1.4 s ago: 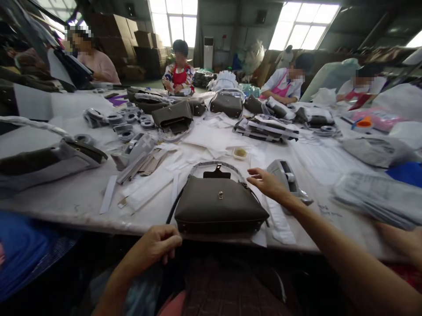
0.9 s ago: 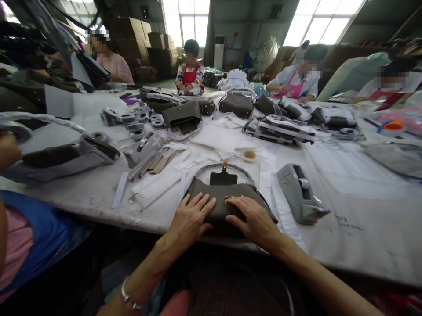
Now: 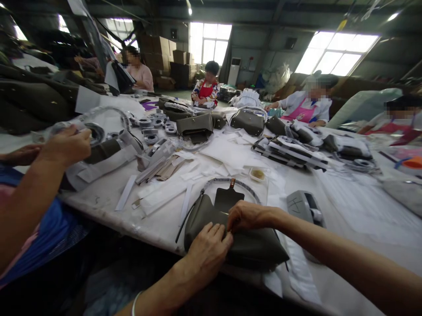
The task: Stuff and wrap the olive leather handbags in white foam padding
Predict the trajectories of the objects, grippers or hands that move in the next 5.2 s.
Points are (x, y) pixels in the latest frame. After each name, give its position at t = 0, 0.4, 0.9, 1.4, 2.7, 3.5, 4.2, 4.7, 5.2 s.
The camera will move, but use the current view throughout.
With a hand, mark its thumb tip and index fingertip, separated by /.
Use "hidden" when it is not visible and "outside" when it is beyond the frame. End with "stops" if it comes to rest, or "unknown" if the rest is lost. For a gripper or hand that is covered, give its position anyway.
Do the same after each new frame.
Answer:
left hand: (224, 250)/(233, 236) (224, 244)/(236, 236) (212, 239)/(222, 231) (213, 242)/(223, 231) (213, 259)/(213, 227) (223, 161)/(225, 160) (224, 161)/(228, 158) (248, 171)/(255, 164) (222, 159)/(224, 158)
right hand: (233, 230)/(227, 234) (241, 235)/(232, 223) (253, 247)/(233, 233) (235, 230)/(233, 225) (219, 244)/(216, 222) (220, 253)/(219, 220) (223, 236)/(218, 221) (224, 234)/(219, 221) (225, 231)/(220, 221)

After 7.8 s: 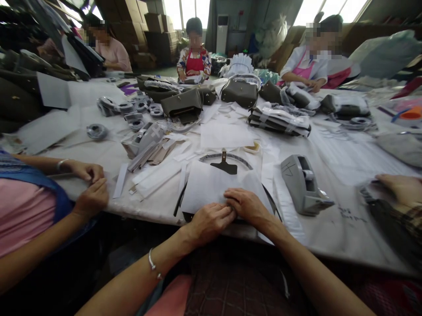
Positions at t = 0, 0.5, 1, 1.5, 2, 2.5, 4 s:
white foam sheet: (223, 188) (224, 191) (219, 188) (218, 190) (226, 185) (225, 183) (227, 177)
left hand: (230, 220)/(235, 216) (226, 199)/(224, 199) (229, 201)/(225, 203) (230, 203)/(226, 204) (229, 207)/(221, 199) (225, 202)/(227, 196) (229, 196)/(224, 198)
right hand: (229, 200)/(223, 197) (232, 196)/(228, 195) (234, 196)/(229, 201) (233, 198)/(227, 201) (238, 199)/(233, 200) (231, 214)/(227, 200) (240, 199)/(229, 192)

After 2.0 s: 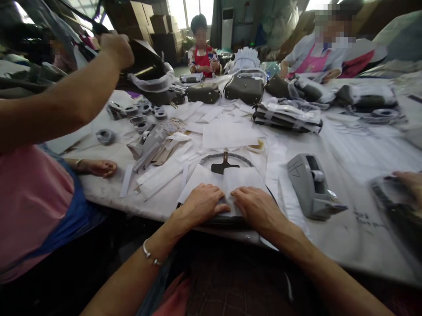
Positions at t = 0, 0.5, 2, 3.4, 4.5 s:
white foam sheet: (224, 187) (223, 188) (222, 177) (227, 189) (226, 188)
left hand: (229, 209)/(222, 200) (224, 205)/(226, 199) (230, 198)/(226, 200) (210, 216)/(217, 207) (211, 219)/(217, 210)
right hand: (239, 201)/(234, 202) (230, 216)/(227, 203) (240, 202)/(230, 193) (243, 209)/(226, 193) (225, 213)/(215, 197)

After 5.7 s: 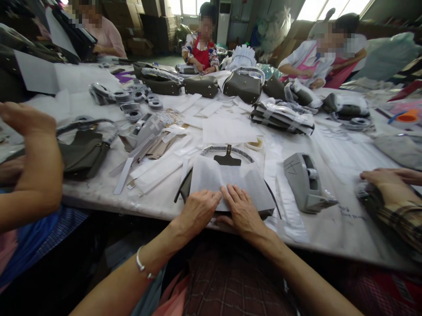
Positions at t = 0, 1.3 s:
left hand: (218, 204)/(216, 202) (222, 199)/(226, 197)
right hand: (219, 216)/(220, 189) (227, 190)/(224, 192)

